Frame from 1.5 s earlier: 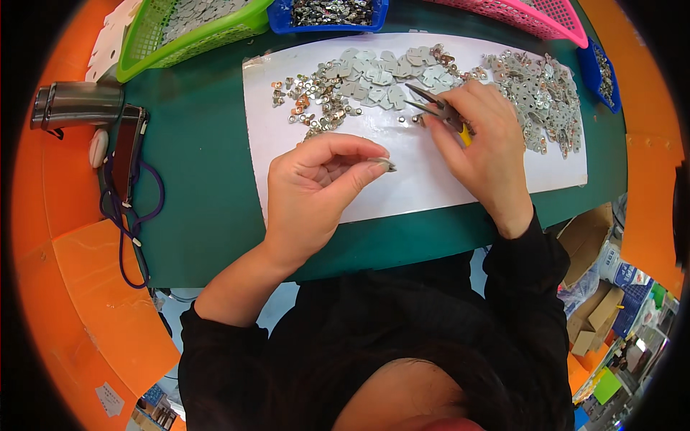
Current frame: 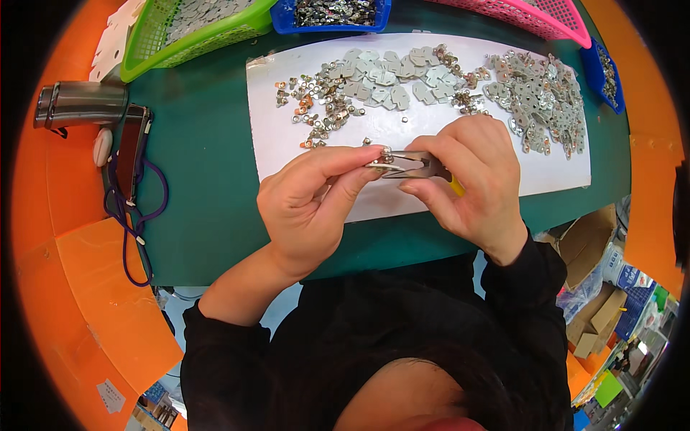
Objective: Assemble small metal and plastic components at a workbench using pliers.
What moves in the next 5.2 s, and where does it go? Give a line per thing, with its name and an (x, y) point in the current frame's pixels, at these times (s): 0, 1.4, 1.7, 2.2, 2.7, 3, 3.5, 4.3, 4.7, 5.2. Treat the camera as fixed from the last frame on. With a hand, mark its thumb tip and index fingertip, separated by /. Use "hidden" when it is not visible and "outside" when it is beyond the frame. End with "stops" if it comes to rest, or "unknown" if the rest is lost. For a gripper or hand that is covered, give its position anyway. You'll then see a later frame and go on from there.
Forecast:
yellow-handled needle-nose pliers: (430, 166) (413, 202) (412, 208) (429, 195) (428, 190) (431, 191) (429, 187) (558, 154) (546, 170) (469, 113)
small grey plastic plate: (385, 167) (376, 189) (375, 194) (376, 183) (382, 195) (383, 197) (387, 185) hidden hidden hidden
left hand: (366, 172)/(372, 150) (368, 175)/(363, 184) (368, 180)/(362, 189) (366, 171)/(359, 182) (376, 182)/(369, 188) (380, 185)/(373, 191) (376, 180)/(375, 180) (330, 137)/(333, 116) (342, 147)/(348, 130) (366, 160)/(371, 142)
right hand: (406, 188)/(424, 149) (413, 191)/(411, 245) (409, 196)/(416, 253) (426, 204)/(426, 209) (431, 204)/(445, 188) (427, 207)/(453, 194) (435, 190)/(454, 176) (542, 154)/(537, 116) (505, 141)/(502, 135) (460, 102)/(449, 86)

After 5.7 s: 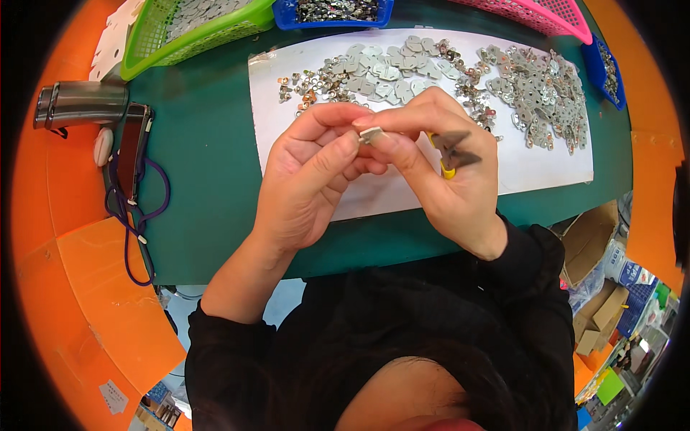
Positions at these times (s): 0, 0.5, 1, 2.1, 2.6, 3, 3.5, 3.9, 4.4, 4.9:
yellow-handled needle-nose pliers: (448, 152) (417, 139) (436, 170) (408, 208) (436, 216) (434, 198) (453, 203) (466, 217) (472, 192) (434, 164)
small grey plastic plate: (370, 136) (304, 98) (306, 99) (320, 108) (357, 129) (385, 158) (383, 153) (396, 169) (375, 154) (376, 173)
small metal contact clip: hidden hidden (400, 153) hidden hidden hidden (401, 151) (405, 168) (394, 167) (384, 166)
left hand: (348, 139)/(356, 109) (299, 110)/(301, 85) (306, 109)/(307, 82) (319, 116)/(313, 99) (361, 138)/(360, 111) (374, 154)/(368, 151) (365, 147)/(361, 153) (376, 156)/(380, 167) (363, 162)/(356, 155) (367, 181)/(360, 172)
right hand: (380, 144)/(368, 130) (402, 141)/(385, 126) (428, 154)/(420, 144) (402, 181)/(398, 163) (415, 190)/(416, 181) (417, 150)/(414, 139) (411, 153)/(415, 142) (404, 169)/(417, 157) (402, 175)/(413, 148) (429, 170)/(438, 124)

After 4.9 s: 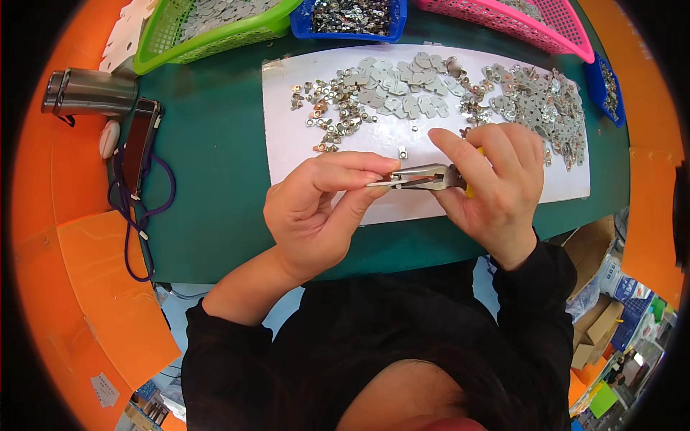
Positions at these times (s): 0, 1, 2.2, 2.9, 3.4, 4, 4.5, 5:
yellow-handled needle-nose pliers: (438, 177) (435, 184) (427, 201) (420, 190) (422, 185) (517, 158) (462, 202) (460, 210)
small grey plastic plate: (384, 183) (384, 189) (375, 182) (366, 174) (370, 171) (371, 159) (406, 197) (407, 199)
small metal contact clip: (390, 177) hidden (385, 185) (379, 177) (377, 171) (375, 164) hidden hidden
small metal contact clip: hidden hidden hidden hidden hidden (491, 153) (406, 186) (409, 193)
left hand: (374, 190)/(370, 181) (382, 177)/(384, 168) (378, 178)/(375, 185) (368, 172)/(372, 179) (366, 173)/(374, 171) (357, 151)/(350, 148) (402, 200)/(397, 186) (403, 203)/(401, 186)
right hand: (432, 182)/(443, 138) (456, 180)/(451, 167) (422, 211)/(442, 210) (413, 203)/(431, 194) (429, 193)/(442, 188) (505, 156)/(511, 149) (422, 191)/(431, 183) (427, 197)/(434, 188)

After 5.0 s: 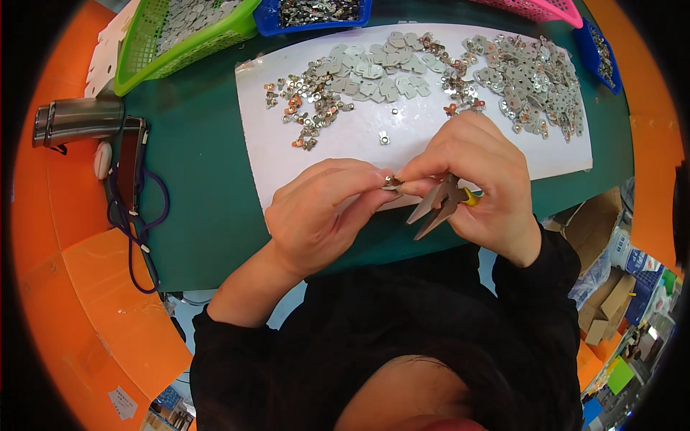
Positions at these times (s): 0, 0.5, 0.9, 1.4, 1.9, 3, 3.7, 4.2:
yellow-handled needle-nose pliers: (448, 194) (462, 182) (462, 163) (458, 176) (464, 185) (426, 178) (415, 207) (411, 203)
small grey plastic plate: (390, 187) (382, 186) (383, 182) (386, 194) (386, 191) (376, 179) (369, 188) (368, 201)
small metal contact clip: (392, 181) (391, 181) (394, 176) (396, 189) (393, 187) (380, 173) (374, 188) hidden
left hand: (388, 191)/(380, 174) (373, 190)/(371, 163) (380, 184)/(388, 155) (382, 193)/(384, 173) (377, 187)/(388, 171) (370, 176)/(375, 167) (357, 177)/(355, 182) (361, 188)/(357, 195)
right hand: (413, 183)/(418, 173) (396, 201)/(398, 180) (399, 189)/(399, 172) (398, 202)/(401, 186) (400, 199)/(404, 181) (416, 194)/(434, 169) (415, 204)/(444, 245) (407, 201)/(440, 242)

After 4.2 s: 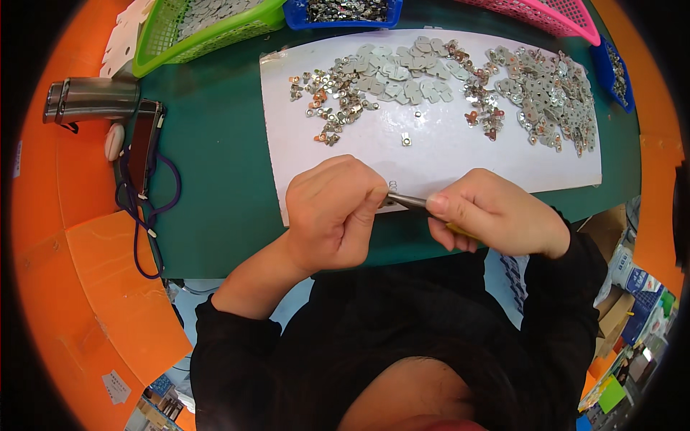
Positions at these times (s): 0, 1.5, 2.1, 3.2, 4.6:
yellow-handled needle-nose pliers: (428, 205) (435, 180) (459, 175) (465, 176) (624, 171)
small grey plastic plate: (387, 199) (387, 183) (390, 180) (391, 183) hidden
left hand: (380, 186)/(376, 193) (382, 177)/(377, 182) (383, 168)/(383, 175) (398, 190)/(405, 162) (420, 195)/(443, 175)
right hand: (425, 202)/(453, 245) (442, 198)/(473, 184) (441, 191)/(459, 167) (419, 180)/(418, 171) (628, 156)/(618, 130)

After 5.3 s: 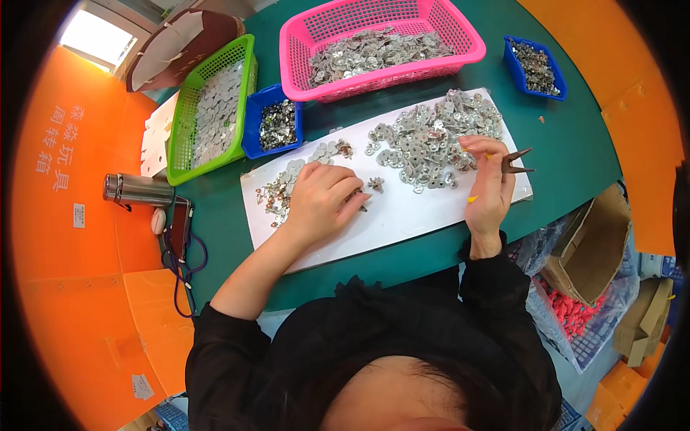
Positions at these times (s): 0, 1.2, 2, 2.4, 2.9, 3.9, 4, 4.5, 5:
yellow-handled needle-nose pliers: (503, 164) (532, 166) (531, 162) (528, 163) (532, 162) (529, 189) (502, 206) (395, 153) (401, 200)
pile of assembled grey plates with contacts: (437, 138) (437, 138) (437, 138) (445, 140) (471, 133) (435, 144) stops
pile of shiny metal contact clips: (374, 184) hidden (372, 190) (332, 200) stops
left hand: (363, 199)/(358, 183) (392, 182)/(383, 143) (373, 196)/(370, 189) (412, 166)/(396, 134) (469, 140)/(449, 102) (244, 369)/(240, 364) (185, 400)/(196, 418) (313, 184)/(312, 160) (317, 210)/(313, 180)
right hand: (499, 155)/(473, 148) (544, 158)/(514, 124) (540, 151)/(510, 124) (539, 152)/(508, 124) (540, 152)/(506, 123) (538, 184)/(506, 133) (497, 194)/(466, 148) (377, 152)/(374, 153) (387, 194)/(372, 185)

